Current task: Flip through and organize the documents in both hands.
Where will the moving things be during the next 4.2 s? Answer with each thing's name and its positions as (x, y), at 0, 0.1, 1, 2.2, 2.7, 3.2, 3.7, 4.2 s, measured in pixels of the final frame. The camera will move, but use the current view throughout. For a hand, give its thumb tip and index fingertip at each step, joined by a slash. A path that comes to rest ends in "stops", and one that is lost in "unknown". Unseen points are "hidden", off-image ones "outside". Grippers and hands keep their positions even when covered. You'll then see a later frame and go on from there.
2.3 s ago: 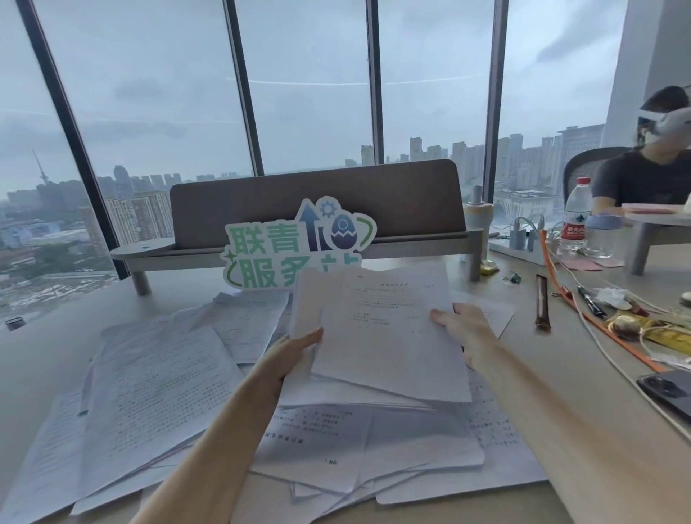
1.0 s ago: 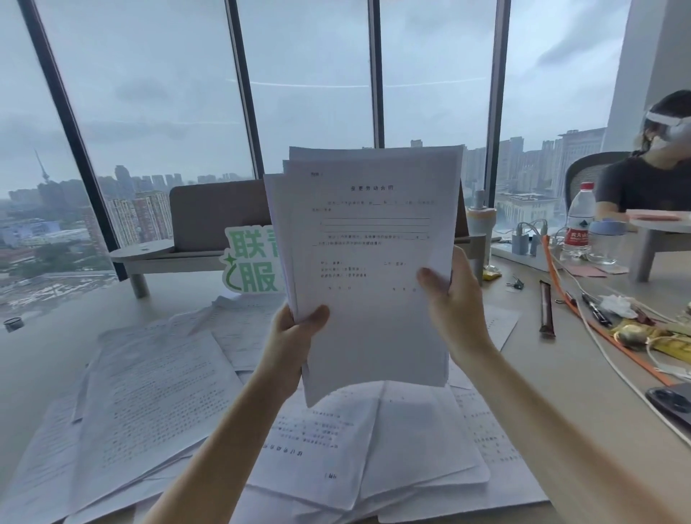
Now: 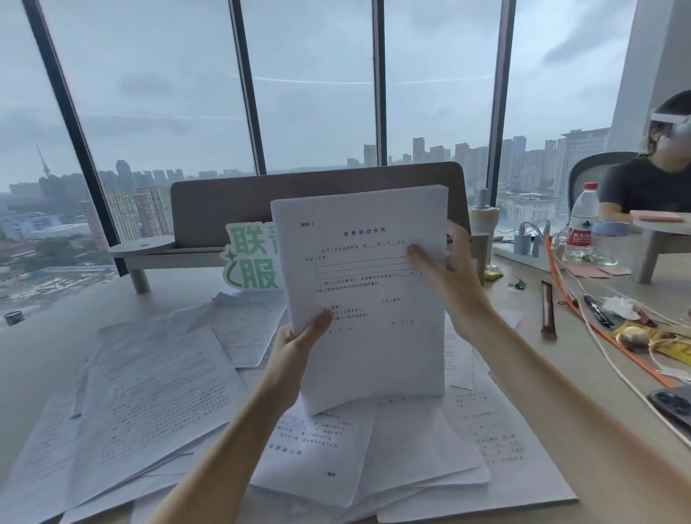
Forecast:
stack of printed documents: (367, 299) (363, 297) (345, 366) (344, 365) (332, 354) (334, 340) (345, 349) (341, 339)
bunch of densely printed sheets: (497, 432) (497, 432) (497, 432) (478, 381) (437, 333) (391, 350) (386, 357) (386, 348)
left hand: (334, 316)/(341, 312) (335, 318)/(343, 316) (312, 348)/(309, 364) (315, 350)/(314, 364) (314, 344)/(315, 355) (336, 340)/(333, 342) (328, 352)/(329, 352) (318, 341)/(315, 346)
right hand: (408, 250)/(429, 226) (402, 283)/(408, 271) (433, 340)/(456, 321) (426, 307)/(436, 309) (403, 222)/(401, 224) (438, 311)/(441, 313) (440, 320)/(447, 322) (446, 319)/(448, 313)

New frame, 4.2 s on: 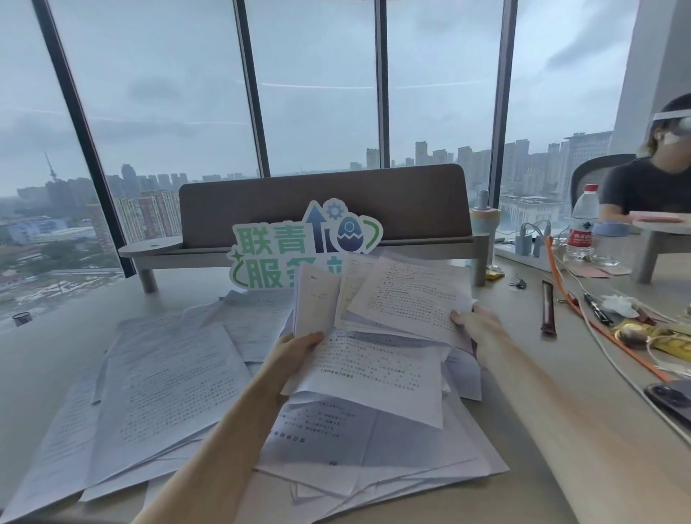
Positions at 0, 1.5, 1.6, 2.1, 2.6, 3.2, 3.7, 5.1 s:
stack of printed documents: (345, 335) (367, 333) (366, 333) (362, 295) (361, 287) (362, 282) (367, 285) (346, 288)
left hand: (323, 337)/(320, 341) (333, 322)/(338, 325) (333, 330)/(338, 330) (326, 314)/(331, 311) (286, 290)/(326, 283) (285, 268)/(322, 259) (292, 263)/(322, 286) (326, 309)/(327, 302)
right hand: (448, 316)/(450, 310) (407, 335)/(396, 329) (408, 337)/(398, 325) (410, 297)/(408, 268) (397, 301)/(420, 249) (409, 266)/(449, 215) (410, 247)/(455, 194) (390, 327)/(402, 312)

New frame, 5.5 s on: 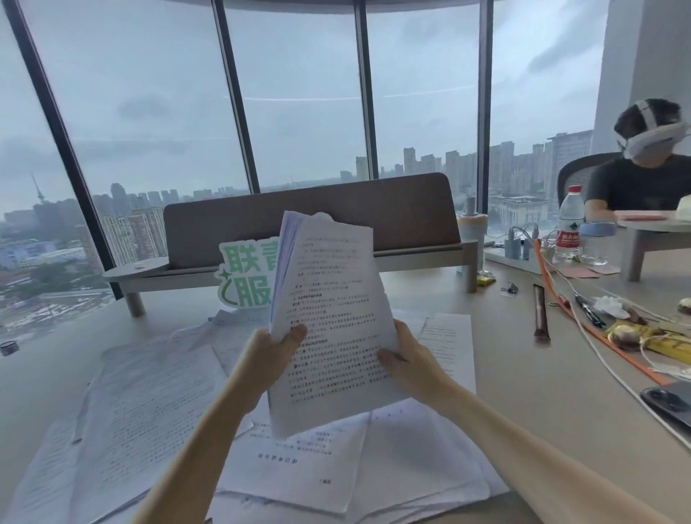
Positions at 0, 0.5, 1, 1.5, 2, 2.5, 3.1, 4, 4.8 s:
stack of printed documents: (331, 322) (326, 374) (331, 371) (329, 365) (325, 366) (325, 366) (342, 357) (355, 365) (352, 376)
bunch of white printed sheets: (445, 357) (445, 357) (445, 357) (435, 368) (447, 392) (435, 320) (376, 319) (370, 360) (371, 387)
left hand: (303, 325)/(308, 337) (298, 374)/(294, 380) (303, 369)/(297, 374) (299, 365)/(299, 374) (298, 365)/(299, 370) (297, 367)/(298, 368) (293, 328)/(302, 342) (288, 344)/(294, 351) (277, 341)/(284, 349)
right hand: (381, 348)/(376, 323) (402, 363)/(417, 373) (428, 347)/(451, 325) (408, 378)/(433, 314) (414, 371)/(424, 360) (387, 274)/(397, 277) (412, 303)/(417, 296) (397, 331)/(397, 349) (398, 337)/(398, 348)

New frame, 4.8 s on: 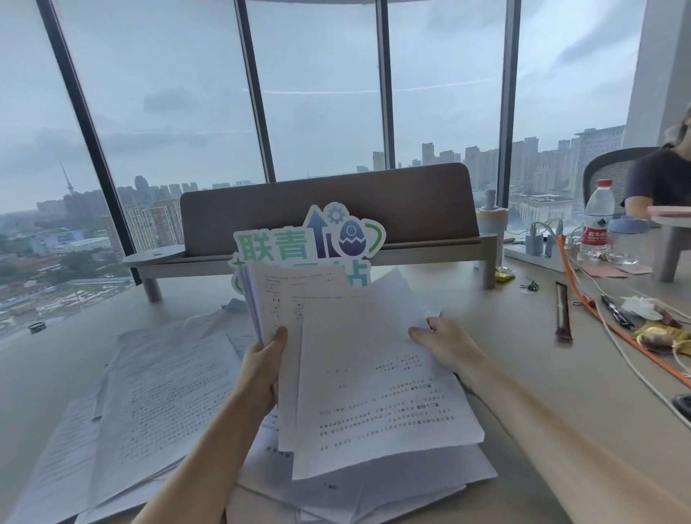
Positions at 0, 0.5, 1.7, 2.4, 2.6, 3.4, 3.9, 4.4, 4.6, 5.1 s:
stack of printed documents: (362, 367) (362, 357) (358, 301) (360, 305) (358, 309) (323, 353) (331, 366) (343, 370) stops
bunch of white printed sheets: (380, 376) (373, 361) hidden hidden hidden hidden hidden hidden hidden hidden
sheets with contract cover page: hidden hidden hidden hidden hidden (426, 385) (436, 393) (455, 398) (456, 399) (458, 385)
left hand: (287, 329)/(293, 338) (295, 319)/(312, 338) (279, 296)/(321, 295) (324, 322)/(336, 321) (324, 327)/(335, 328) (289, 348)/(286, 365) (299, 360)/(295, 376) (313, 365)/(310, 379) (313, 360)/(309, 373) (311, 358)/(309, 368)
right hand: (410, 329)/(410, 341) (406, 332)/(400, 338) (414, 282)/(416, 262) (400, 198)/(400, 154) (409, 205)/(401, 172) (410, 329)/(424, 351) (421, 359)/(426, 338) (434, 359)/(433, 346) (442, 354)/(434, 329) (442, 343)/(455, 354)

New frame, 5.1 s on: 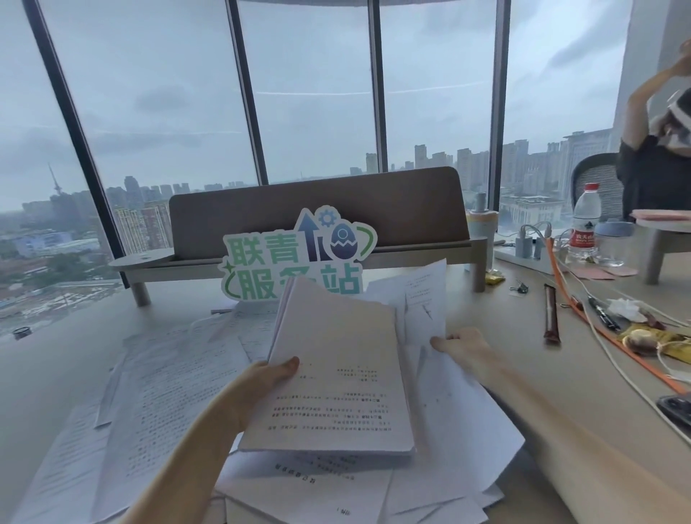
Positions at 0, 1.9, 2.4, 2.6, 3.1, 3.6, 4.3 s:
stack of printed documents: (333, 373) (328, 351) (361, 348) (365, 350) (350, 361) (351, 297) (345, 299)
sheets with contract cover page: (448, 389) (385, 326) (378, 344) (386, 346) hidden hidden hidden
left hand: (301, 363)/(299, 374) (287, 326)/(301, 347) (302, 342)/(302, 352) (300, 345)/(302, 353) (311, 344)/(312, 354) (299, 310)/(307, 311) (269, 302)/(311, 292)
right hand: (433, 347)/(445, 358) (404, 291)/(408, 292) (416, 314)/(415, 323) (426, 317)/(426, 321) (392, 334)/(390, 340) (402, 279)/(399, 260) (391, 224)/(423, 162)

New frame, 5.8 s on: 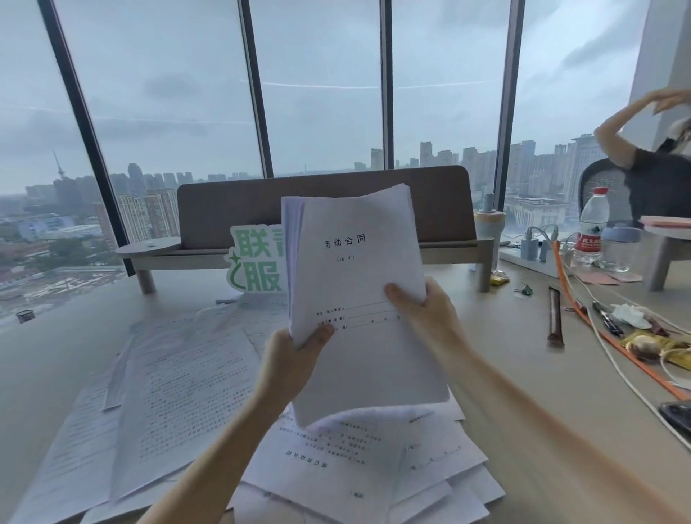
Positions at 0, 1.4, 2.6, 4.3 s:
stack of printed documents: (362, 305) (335, 360) (340, 356) hidden
bunch of printed forms: (416, 448) (436, 398) (424, 331) (365, 342)
left hand: (330, 324)/(329, 339) (305, 357)/(302, 367) (307, 352)/(305, 362) unknown
right hand: (388, 284)/(398, 288) (435, 355)/(436, 354) (408, 284)/(434, 290) (429, 303)/(436, 321)

